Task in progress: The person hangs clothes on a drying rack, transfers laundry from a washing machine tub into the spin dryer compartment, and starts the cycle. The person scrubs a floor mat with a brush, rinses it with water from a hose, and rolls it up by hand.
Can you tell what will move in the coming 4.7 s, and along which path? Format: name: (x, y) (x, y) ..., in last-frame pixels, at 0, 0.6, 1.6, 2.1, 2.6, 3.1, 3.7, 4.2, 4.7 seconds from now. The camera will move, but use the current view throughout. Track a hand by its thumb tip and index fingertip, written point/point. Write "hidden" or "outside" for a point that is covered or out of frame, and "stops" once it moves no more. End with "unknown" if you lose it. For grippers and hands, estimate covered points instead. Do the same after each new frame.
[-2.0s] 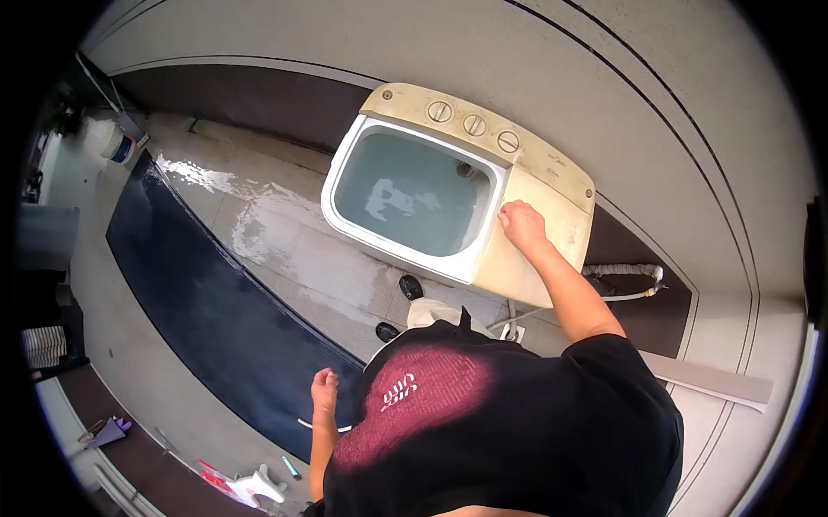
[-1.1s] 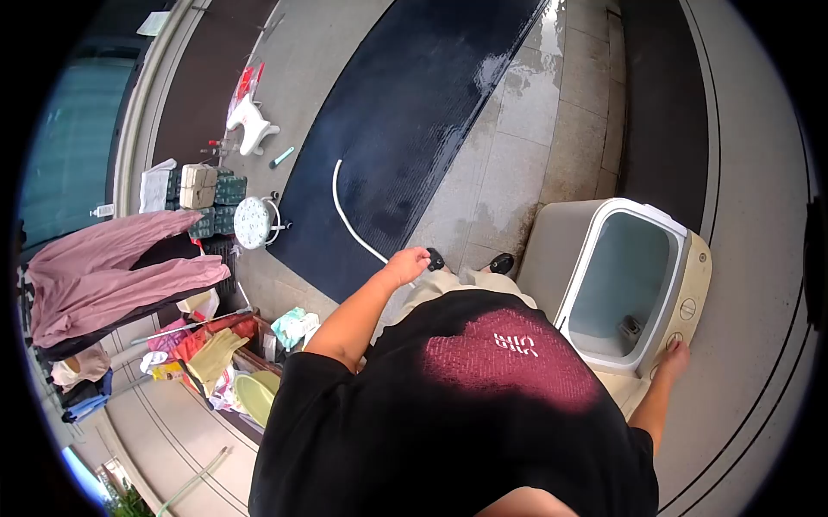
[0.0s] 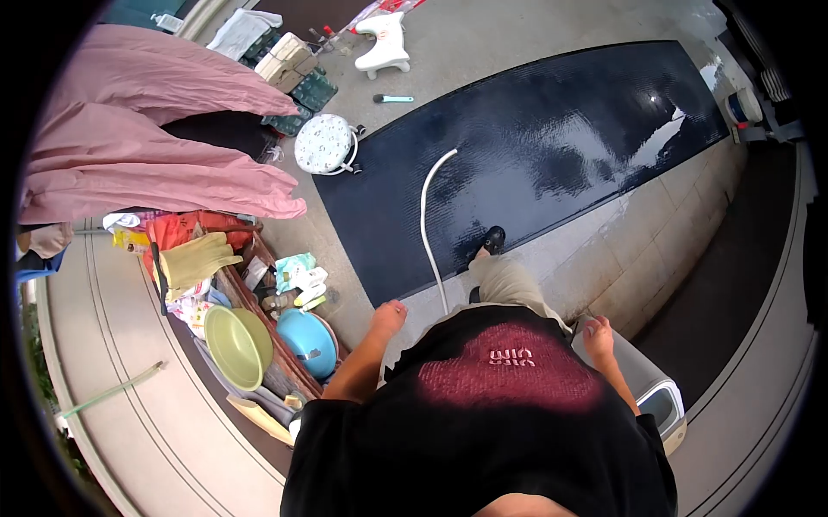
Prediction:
green scrub brush: (393, 98) (393, 98) (393, 98) (393, 98) (393, 98) (393, 98) (393, 98) (401, 100) (421, 107)
white water hose: (424, 233) (424, 233) (424, 233) (424, 233) (424, 233) (424, 233) (424, 233) (424, 233) (405, 180)
left hand: (402, 309)/(398, 309) (394, 181)/(393, 178) (303, 80)/(309, 84) (297, 50)/(297, 53) (421, 99)/(423, 105) (421, 77)/(421, 79) (408, 70)/(412, 76) (397, 103)/(400, 97) (419, 106)/(425, 105)
right hand: (586, 329)/(587, 325) (595, 196)/(593, 196) (307, 189)/(311, 184) (258, 165)/(263, 165) (335, 149)/(354, 150) (320, 141)/(331, 144) (327, 138)/(333, 139) (414, 173)/(422, 177) (401, 184)/(404, 186)

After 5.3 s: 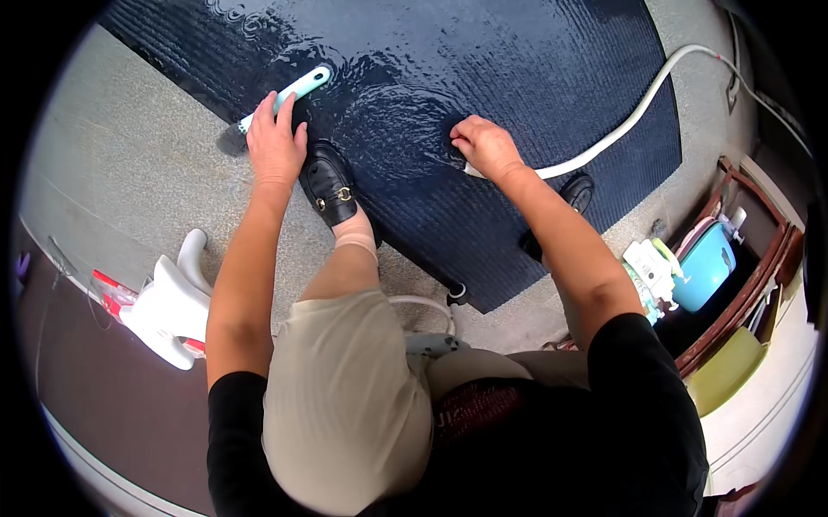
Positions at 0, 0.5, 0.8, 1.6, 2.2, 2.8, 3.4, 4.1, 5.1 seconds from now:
green scrub brush: (277, 106) (274, 109) (272, 110) (442, 177) (451, 173) (465, 160) (301, 93) (230, 75) (487, 106)
right hand: (458, 140)/(458, 138) (448, 135)/(449, 131) (493, 81)/(490, 84) (466, 222)/(467, 190) (462, 217)/(462, 185) (476, 192)/(489, 157) (330, 123)/(318, 93) (255, 100)/(249, 74) (480, 152)/(507, 138)

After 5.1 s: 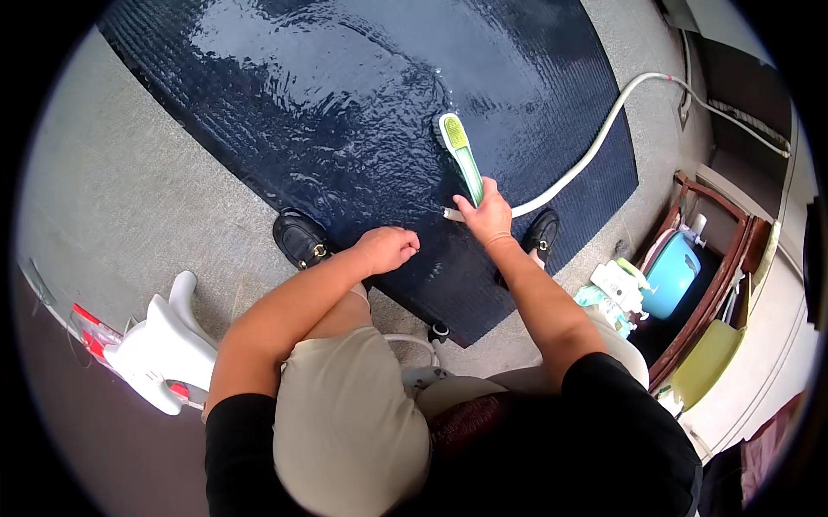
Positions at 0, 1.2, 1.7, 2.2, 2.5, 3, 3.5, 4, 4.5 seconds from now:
green scrub brush: (463, 156) (382, 162) (306, 88) (401, 130) (392, 147) (241, 102) (258, 108) (262, 130) (300, 153)
white water hose: (556, 189) (530, 232) (455, 235) (483, 256) (451, 213) (412, 216) (409, 215) (392, 212) (399, 216)
left hand: (410, 252)/(412, 248) (406, 211)/(416, 213) (410, 206)/(417, 204) (426, 212)/(432, 216) (371, 192)/(386, 192) (342, 202)/(354, 199) (340, 199)/(350, 196) (332, 194)/(345, 190) (333, 196)/(346, 193)
right hand: (458, 198)/(481, 184) (394, 185)/(386, 156) (316, 104)/(312, 81) (413, 149)/(405, 124) (406, 173)/(405, 140) (262, 114)/(255, 91) (278, 126)/(274, 103) (282, 155)/(272, 128) (328, 180)/(312, 154)

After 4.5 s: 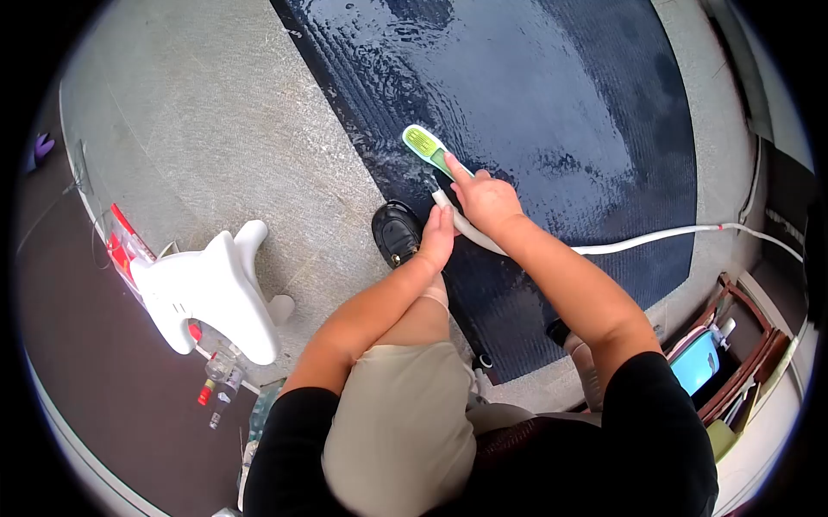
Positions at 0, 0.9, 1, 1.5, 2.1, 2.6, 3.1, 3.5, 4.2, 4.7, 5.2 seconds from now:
green scrub brush: (436, 154) (605, 215) (616, 213) (648, 192) (628, 155) (659, 224) (661, 243) (675, 231) (703, 247) stops
white water hose: (492, 244) (553, 309) (552, 309) (573, 310) (571, 282) (587, 293) (595, 296) (602, 306) stops
left hand: (446, 205)/(456, 207) (535, 259)/(537, 259) (541, 264)/(542, 261) (555, 261)/(553, 265) (545, 226)/(547, 232) (556, 225)/(557, 237) (570, 230)/(567, 242) (582, 246)/(579, 258) (590, 253)/(584, 263) stops
right hand: (455, 189)/(446, 159) (541, 200)/(545, 176) (546, 203)/(551, 179) (575, 205)/(583, 182) (556, 159)/(559, 137) (592, 241)/(597, 219) (601, 265)/(607, 244) (596, 238)/(602, 216) (639, 240)/(653, 231) (612, 194)/(612, 197) (625, 206)/(618, 206)

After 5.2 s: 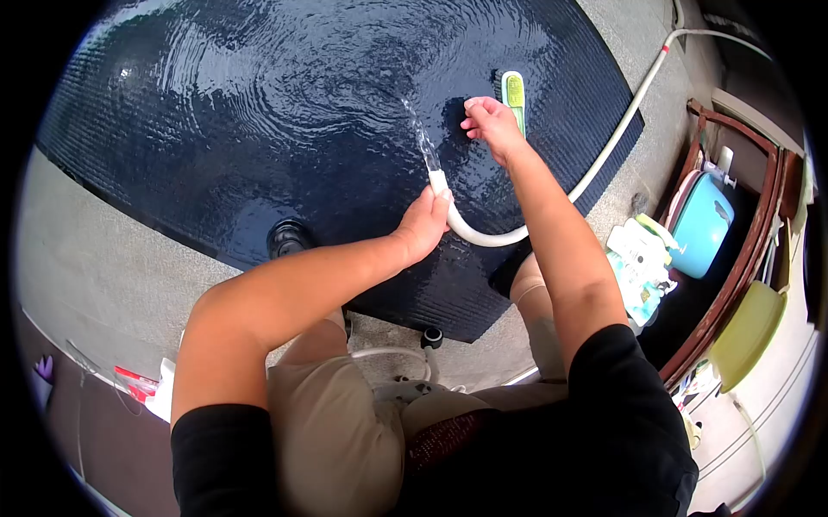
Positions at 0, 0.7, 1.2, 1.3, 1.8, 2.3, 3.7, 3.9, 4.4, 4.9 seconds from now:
right hand: (469, 101)/(464, 105) (464, 80)/(466, 82) (446, 98)/(459, 97) (450, 98)/(459, 98) (461, 97)/(458, 102) (459, 92)/(461, 90) (473, 66)/(473, 79) outside (454, 107)/(455, 105) (511, 125)/(537, 106)

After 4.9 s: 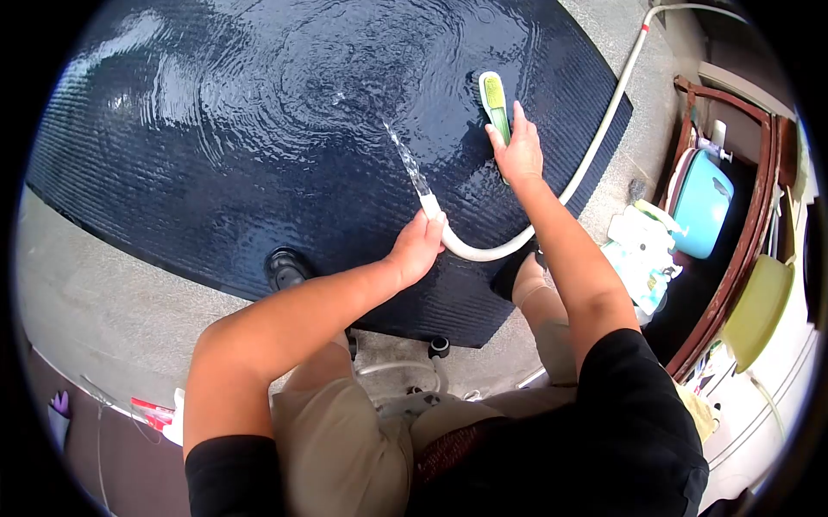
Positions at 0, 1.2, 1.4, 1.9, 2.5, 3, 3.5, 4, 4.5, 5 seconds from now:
green scrub brush: (498, 119) (266, 72) (272, 92) (210, 45) (197, 69) (222, 78) (238, 33) (413, 45) (511, 90) outside
white water hose: (497, 253) (426, 203) (425, 200) (424, 191) (434, 195) (443, 201) (472, 213) (478, 210) (500, 233) (476, 185)
left hand: (441, 215)/(445, 223) (346, 159)/(361, 164) (327, 156)/(346, 162) (330, 143)/(349, 151) (333, 150)/(349, 159) (344, 157)/(358, 164) (390, 162)/(396, 173) (398, 159)/(407, 171) (436, 179)/(446, 193) (407, 110)/(418, 127)
right hand: (494, 128)/(519, 104) (308, 92)/(300, 69) (353, 115)/(339, 89) (301, 44)/(295, 26) (346, 69)/(324, 49) (370, 80)/(349, 55) (320, 47)/(309, 28) (460, 92)/(448, 66) (520, 130)/(517, 103) (397, 16)/outside

